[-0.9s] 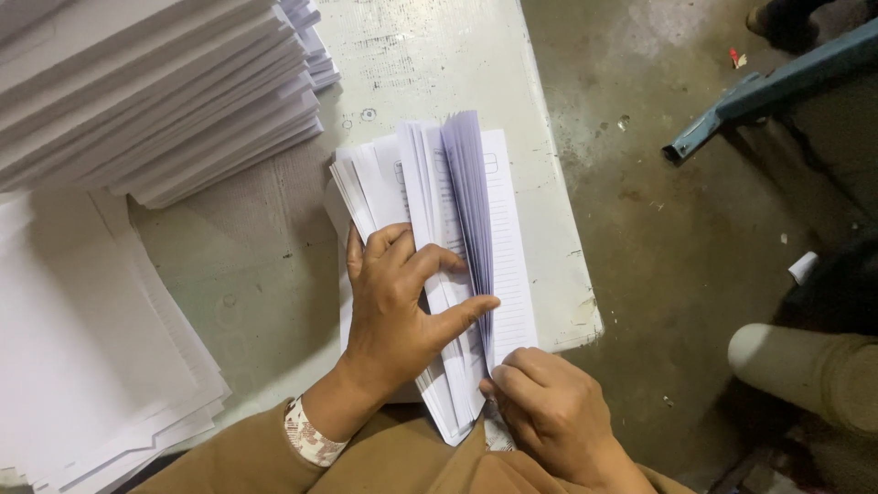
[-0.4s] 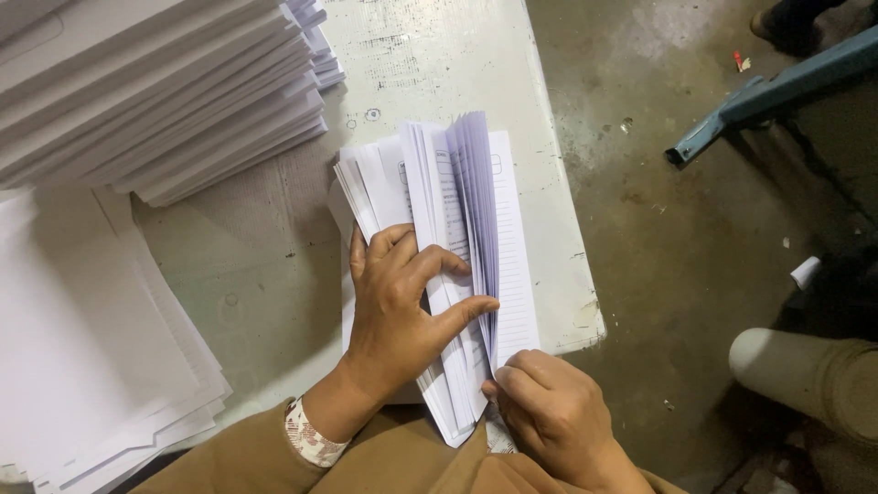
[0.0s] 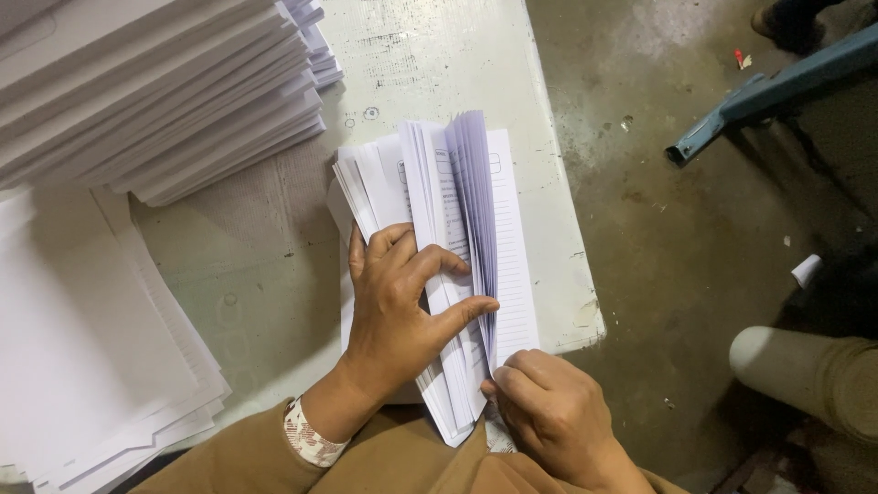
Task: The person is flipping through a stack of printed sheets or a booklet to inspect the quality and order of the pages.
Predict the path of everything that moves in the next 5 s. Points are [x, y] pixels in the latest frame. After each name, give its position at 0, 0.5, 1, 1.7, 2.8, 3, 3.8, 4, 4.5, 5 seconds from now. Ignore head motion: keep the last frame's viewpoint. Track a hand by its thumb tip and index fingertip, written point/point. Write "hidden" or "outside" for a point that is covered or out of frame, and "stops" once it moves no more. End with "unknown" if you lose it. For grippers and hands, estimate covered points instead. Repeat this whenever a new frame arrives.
left hand: [495, 306]/[457, 277] [491, 302]/[457, 280] [492, 304]/[456, 278] [481, 293]/[457, 282] [493, 297]/[458, 282] [492, 296]/[458, 283] [488, 293]/[459, 283] [478, 288]/[459, 284] [497, 301]/[461, 283] [496, 298]/[460, 287]
right hand: [491, 381]/[505, 390] [495, 381]/[511, 396] [495, 381]/[511, 396] [500, 401]/[546, 407] [500, 357]/[501, 312] [500, 357]/[499, 314] [510, 358]/[500, 315] [509, 357]/[499, 312] [493, 359]/[500, 313] [494, 361]/[501, 316]

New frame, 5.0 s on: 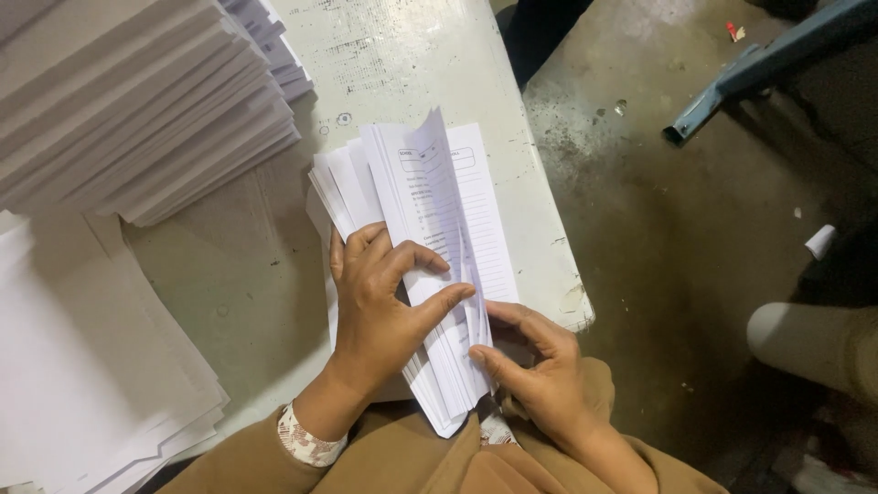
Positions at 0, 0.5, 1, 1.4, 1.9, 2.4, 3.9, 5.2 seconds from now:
stack of printed sheets: [423, 265] [423, 265] [423, 265] [423, 266] [423, 266] [423, 270] [429, 273] [417, 282]
left hand: [472, 287]/[435, 278] [470, 287]/[436, 277] [469, 288]/[435, 278] [472, 290]/[436, 277] [459, 285]/[426, 278] [433, 283]/[410, 227] [469, 288]/[444, 285] [433, 271]/[420, 273]
right hand: [475, 349]/[481, 305] [474, 351]/[481, 306] [479, 346]/[478, 308] [482, 347]/[479, 310] [466, 373]/[471, 315] [509, 336]/[518, 299] [490, 382]/[512, 402] [487, 126]/[524, 144]

